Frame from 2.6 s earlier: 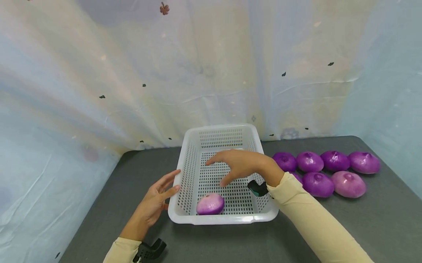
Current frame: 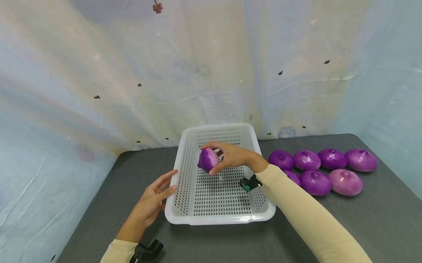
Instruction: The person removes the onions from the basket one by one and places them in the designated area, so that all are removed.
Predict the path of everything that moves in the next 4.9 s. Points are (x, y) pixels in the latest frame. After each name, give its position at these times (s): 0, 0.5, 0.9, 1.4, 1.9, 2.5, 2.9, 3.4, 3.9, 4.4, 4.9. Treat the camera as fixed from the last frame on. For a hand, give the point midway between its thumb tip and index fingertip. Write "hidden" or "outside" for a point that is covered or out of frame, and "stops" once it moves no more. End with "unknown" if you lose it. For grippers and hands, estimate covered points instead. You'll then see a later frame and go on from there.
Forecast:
purple onion with pale underside: (208, 160) (210, 160) (209, 158) (208, 160) (213, 154) (232, 154) (241, 158) (280, 157) (323, 155) (338, 159) (352, 163)
right hand: (202, 162) (206, 161) (205, 159) (204, 160) (210, 156) (230, 155) (240, 158) (279, 157) (324, 154) (338, 158) (352, 160)

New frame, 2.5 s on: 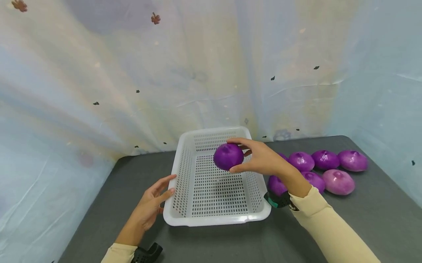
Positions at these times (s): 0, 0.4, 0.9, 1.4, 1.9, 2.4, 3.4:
purple onion with pale underside: (228, 156) (238, 160) (274, 159) (316, 156) (330, 160) (344, 163) hidden
right hand: (226, 156) (236, 160) (274, 158) (316, 155) (330, 158) (343, 160) unknown

